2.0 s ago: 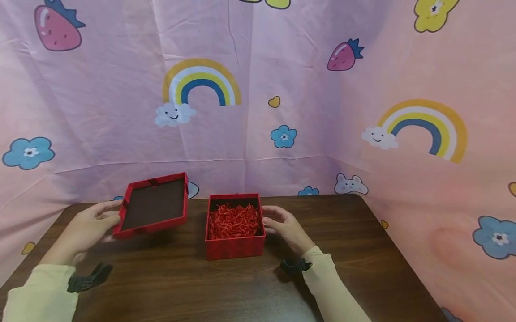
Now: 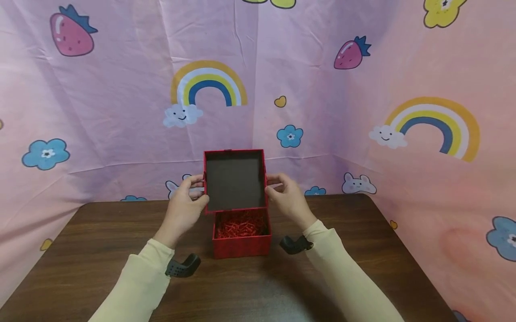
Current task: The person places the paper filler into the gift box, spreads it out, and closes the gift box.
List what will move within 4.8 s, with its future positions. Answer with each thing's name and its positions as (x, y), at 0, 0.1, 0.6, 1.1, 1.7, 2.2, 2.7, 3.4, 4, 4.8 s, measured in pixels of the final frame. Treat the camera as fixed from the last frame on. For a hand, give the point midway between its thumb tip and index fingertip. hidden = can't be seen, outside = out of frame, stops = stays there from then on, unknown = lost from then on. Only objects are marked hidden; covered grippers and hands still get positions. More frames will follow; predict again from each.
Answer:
red gift box lid with ribbon bow: (235, 181) (236, 178) (239, 176) (233, 182) (240, 190) (238, 200) (242, 209) (241, 210) (241, 212) (245, 213)
left hand: (197, 185) (199, 184) (202, 184) (195, 185) (204, 196) (205, 208) (210, 220) stops
right hand: (257, 183) (258, 182) (262, 186) (260, 192) (260, 191) (257, 207) (259, 214) (258, 217) stops

